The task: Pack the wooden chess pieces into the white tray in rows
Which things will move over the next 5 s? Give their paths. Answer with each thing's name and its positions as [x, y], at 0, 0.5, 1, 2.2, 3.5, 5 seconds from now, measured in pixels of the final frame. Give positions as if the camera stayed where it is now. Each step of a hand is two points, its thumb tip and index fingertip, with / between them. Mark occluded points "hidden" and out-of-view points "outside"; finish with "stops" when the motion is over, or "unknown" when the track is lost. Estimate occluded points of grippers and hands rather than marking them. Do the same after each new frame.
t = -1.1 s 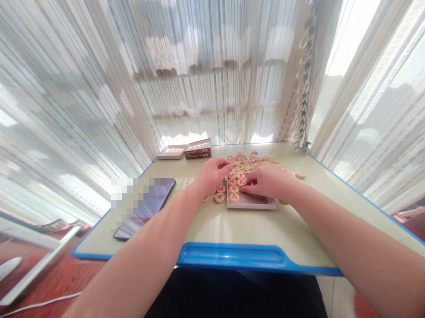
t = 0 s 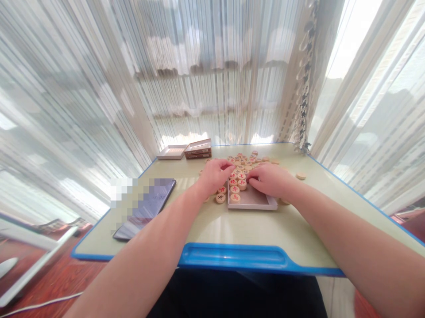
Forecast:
round wooden chess piece: hidden hidden [218, 182] [236, 174] [242, 170] [245, 193]
left hand: [235, 167]/[234, 170] [233, 165]/[234, 168] [222, 177]/[217, 181] [237, 165]/[233, 167] [237, 170]/[240, 172] [233, 177]/[237, 168]
right hand: [251, 180]/[247, 183] [251, 180]/[248, 183] [246, 177]/[242, 172] [243, 178]/[241, 176] [245, 171]/[241, 166] [249, 195]/[249, 195]

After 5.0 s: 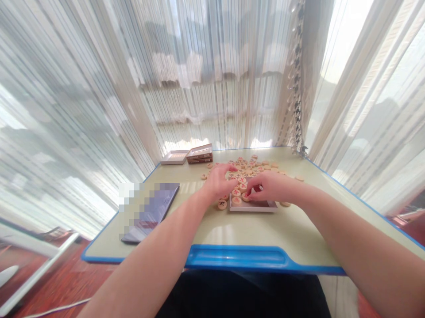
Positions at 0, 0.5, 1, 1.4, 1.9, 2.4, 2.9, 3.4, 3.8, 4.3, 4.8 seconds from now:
left hand: [234, 181]/[238, 172] [232, 179]/[237, 174] [233, 179]/[235, 174] [233, 178]/[234, 173] [230, 177]/[232, 172] [220, 175]/[228, 172] [223, 184]/[223, 185] [226, 193]/[223, 193] [225, 190]/[226, 191] [226, 194]/[226, 192] [222, 193]/[225, 189]
right hand: [250, 197]/[250, 198] [248, 196]/[247, 199] [249, 198]/[247, 199] [249, 199]/[248, 200] [249, 198]/[247, 199] [248, 192]/[246, 191] [247, 188]/[247, 190] [248, 187]/[248, 188] stops

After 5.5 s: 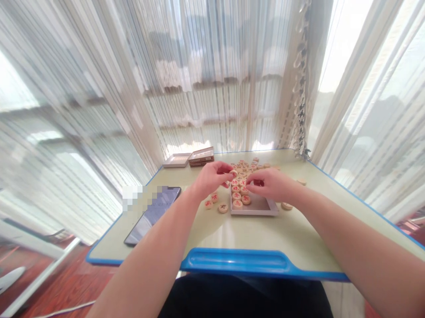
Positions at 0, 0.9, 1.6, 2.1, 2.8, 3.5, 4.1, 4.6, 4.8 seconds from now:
round wooden chess piece: [233, 174] [243, 176] [245, 177] [246, 195] stops
left hand: [237, 176]/[234, 171] [244, 183]/[245, 174] [246, 184]/[247, 177] [240, 179]/[241, 178] [241, 179]/[242, 180] [241, 180]/[242, 181] stops
right hand: [250, 186]/[248, 189] [246, 177]/[250, 185] [245, 181]/[245, 179] [250, 198]/[249, 194] [248, 201]/[250, 198] [249, 200]/[251, 197] [254, 202]/[257, 207] stops

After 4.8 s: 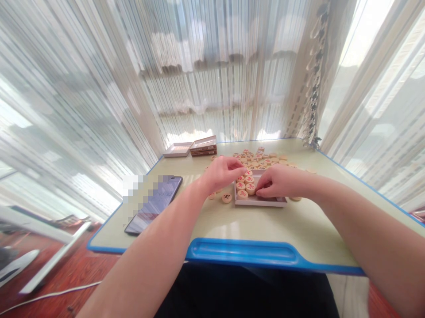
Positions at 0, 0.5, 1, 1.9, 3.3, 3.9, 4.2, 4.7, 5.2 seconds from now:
round wooden chess piece: hidden hidden hidden [218, 188] [226, 182] [245, 172] [248, 170] [242, 159] [243, 156]
left hand: [246, 170]/[245, 173] [243, 176]/[243, 177] [240, 185]/[239, 185] [222, 173]/[219, 178] [235, 182]/[224, 183] [251, 172]/[242, 176] [251, 172]/[245, 173] [250, 160]/[243, 163] [244, 157]/[241, 156]
right hand: [261, 193]/[262, 199] [262, 192]/[267, 198] [261, 192]/[266, 197] [258, 182]/[253, 183] [257, 182]/[253, 184] [253, 176]/[250, 177] [251, 174]/[250, 177] [262, 152]/[257, 156] [280, 138]/[272, 139]

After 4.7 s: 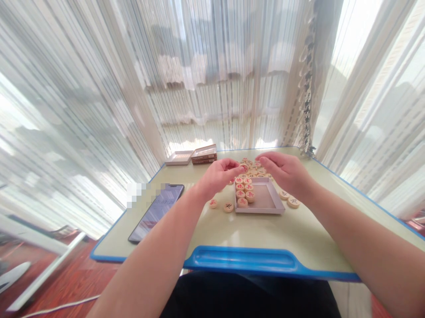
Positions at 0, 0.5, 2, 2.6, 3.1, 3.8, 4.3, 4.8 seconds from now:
round wooden chess piece: [242, 168] [242, 165] [261, 201] [259, 203] [258, 204] [253, 204] stops
left hand: [249, 169]/[243, 171] [243, 166]/[241, 165] [249, 172]/[247, 176] [246, 168]/[246, 175] [200, 143]/[216, 155] [230, 173]/[228, 180] stops
right hand: [260, 162]/[256, 165] [276, 149]/[269, 150] [262, 202]/[264, 199] [263, 201]/[263, 203] [265, 201]/[262, 203] [262, 205]/[261, 204] stops

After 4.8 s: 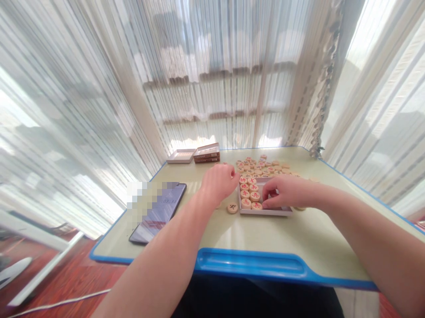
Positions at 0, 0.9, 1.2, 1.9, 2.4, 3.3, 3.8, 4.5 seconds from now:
white tray: [264, 198] [264, 198] [264, 198] [264, 198] [264, 198] [262, 193] [259, 190] [260, 194]
round wooden chess piece: hidden hidden hidden hidden hidden hidden [231, 171] [245, 167]
left hand: [235, 173]/[232, 180] [233, 171]/[231, 179] [230, 173]/[234, 173] [242, 170]/[244, 166] [234, 172]/[239, 172] [226, 173]/[231, 172] [227, 172]/[234, 168] [246, 170]/[245, 164]
right hand: [265, 206]/[267, 206] [265, 203]/[266, 203] [261, 177]/[259, 177] [256, 174]/[252, 178] [259, 172]/[258, 181] [270, 173]/[260, 175] [270, 172]/[260, 173] [258, 176]/[253, 171]

